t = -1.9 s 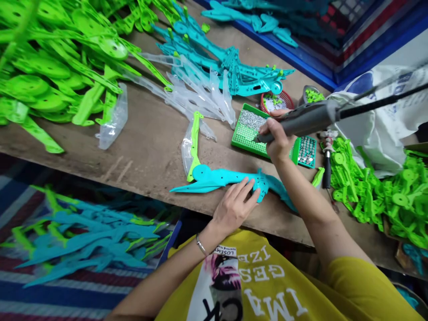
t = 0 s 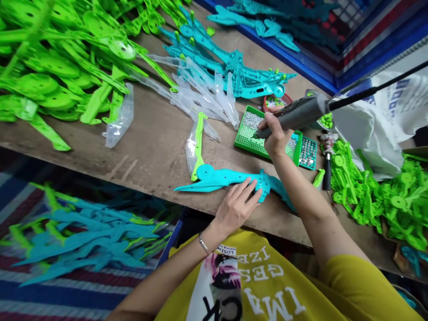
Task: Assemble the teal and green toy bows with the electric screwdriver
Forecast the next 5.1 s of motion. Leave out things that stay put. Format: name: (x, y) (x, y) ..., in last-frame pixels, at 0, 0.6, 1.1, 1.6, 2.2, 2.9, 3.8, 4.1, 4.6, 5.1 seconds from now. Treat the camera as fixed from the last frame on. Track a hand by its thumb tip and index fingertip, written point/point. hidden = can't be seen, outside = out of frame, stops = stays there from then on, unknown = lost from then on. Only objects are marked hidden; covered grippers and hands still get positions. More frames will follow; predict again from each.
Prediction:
grey electric screwdriver: (298, 116) (289, 114) (255, 146) (216, 139) (316, 147) (311, 141) stops
teal toy bow with green limbs: (263, 185) (263, 185) (263, 185) (263, 185) (263, 185) (277, 175) (273, 187) (258, 192) (245, 206) (225, 228)
left hand: (257, 202)/(262, 191) (258, 201)/(262, 192) (256, 203)/(261, 195) (257, 202)/(260, 196) (243, 188)/(251, 174) (253, 168)/(257, 162) (211, 177)/(214, 165) (221, 188)/(226, 172) (215, 213)/(209, 207) (178, 253)/(202, 228)
right hand: (270, 108)/(266, 111) (264, 112)/(260, 112) (203, 160)/(204, 152) (176, 170)/(194, 161) (292, 156)/(292, 145) (316, 203)/(318, 199) (311, 217)/(316, 214) (293, 224)/(293, 223) (336, 171)/(338, 168) (315, 166)/(326, 159)

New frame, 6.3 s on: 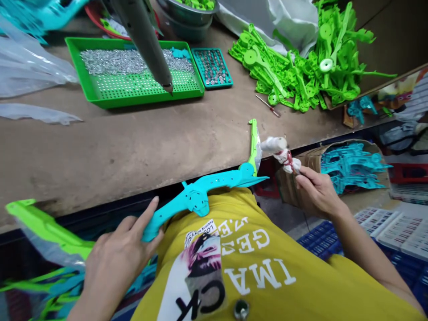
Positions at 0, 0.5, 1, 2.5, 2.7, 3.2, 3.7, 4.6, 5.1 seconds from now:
teal toy bow with green limbs: (196, 197) (197, 197) (215, 181) (192, 173) (182, 162) (160, 158) (157, 155) (163, 158) (171, 147)
hammer with cloth-wrapped head: (298, 171) (283, 156) (251, 131) (252, 80) (245, 76) (237, 67) stops
left hand: (159, 228)/(156, 196) (156, 224)/(155, 198) (176, 196)/(188, 179) (132, 193)/(154, 171) (123, 180)/(141, 159) (102, 167)/(117, 149) (217, 181)/(216, 174) (226, 154)/(228, 154) (85, 209)/(111, 209)
right hand: (294, 177)/(287, 169) (283, 160)/(279, 156) (255, 142)/(256, 150) (254, 93)/(251, 86) (246, 85)/(243, 79) (217, 104)/(229, 113) (226, 137)/(234, 138) (233, 126)/(243, 134) (139, 175)/(106, 163)

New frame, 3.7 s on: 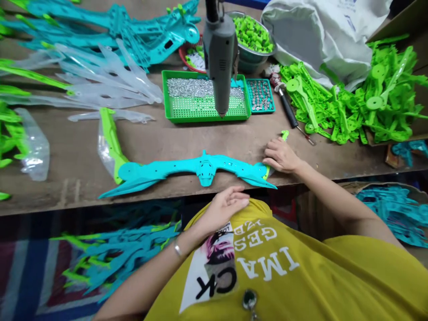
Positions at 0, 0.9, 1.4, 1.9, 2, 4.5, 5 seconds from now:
teal toy bow with green limbs: (205, 168) (209, 171) (216, 161) (204, 168) (203, 170) (212, 156) (212, 156)
left hand: (251, 202)/(247, 192) (265, 180)/(262, 177) (152, 205)/(163, 205) (131, 190)/(147, 183) (133, 189)/(149, 185) (190, 176)/(178, 155) (220, 172)/(214, 153)
right hand: (261, 159)/(267, 160) (270, 150)/(276, 157) (187, 181)/(167, 167) (103, 173)/(108, 158) (58, 179)/(79, 176) (245, 98)/(240, 95) (242, 148)/(240, 148)

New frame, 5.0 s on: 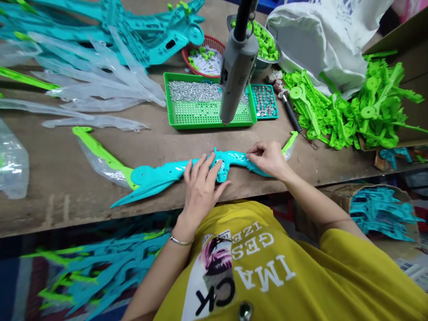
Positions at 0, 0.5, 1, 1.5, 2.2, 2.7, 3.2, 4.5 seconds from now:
teal toy bow with green limbs: (221, 165) (221, 165) (231, 164) (233, 170) (232, 160) (241, 160) (232, 155) (231, 159)
left hand: (228, 180)/(223, 162) (230, 181)/(221, 159) (239, 163)/(245, 153) (251, 170)/(243, 165) (135, 197)/(39, 205) (146, 181)/(148, 178) (134, 200)/(144, 173) (169, 191)/(178, 185)
right hand: (249, 155)/(246, 155) (245, 159)/(243, 158) (260, 165)/(254, 158) (259, 171)/(254, 163) (269, 161)/(267, 156) (185, 194)/(156, 166) (180, 194)/(157, 159) (103, 196)/(117, 176)

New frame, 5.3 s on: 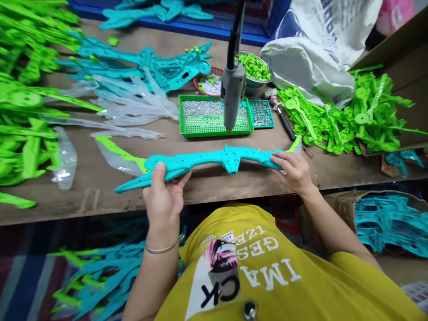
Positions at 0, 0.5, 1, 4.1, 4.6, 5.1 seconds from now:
teal toy bow with green limbs: (230, 159) (215, 167) (124, 239) hidden hidden hidden
teal bow body half: hidden hidden hidden (371, 223) (389, 227) outside
left hand: (161, 161)/(165, 165) (214, 178)/(212, 176) (184, 207)/(157, 203) unknown
right hand: (270, 167)/(269, 159) (261, 177)/(260, 174) (242, 205)/(238, 202) unknown

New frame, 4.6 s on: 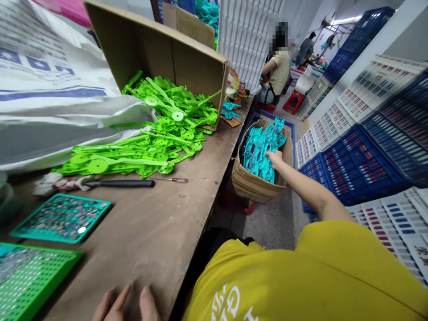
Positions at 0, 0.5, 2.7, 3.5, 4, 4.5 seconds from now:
teal bow body half: (269, 149) (270, 137) (216, 148) stops
bundle of teal bow body halves: hidden hidden (263, 148) (258, 137) (249, 137) (254, 140)
right hand: (266, 148)/(268, 150) (259, 142)/(264, 140) (250, 158)/(250, 155) (260, 156)/(260, 154) (254, 163)/(251, 158) (264, 138)/(265, 142)

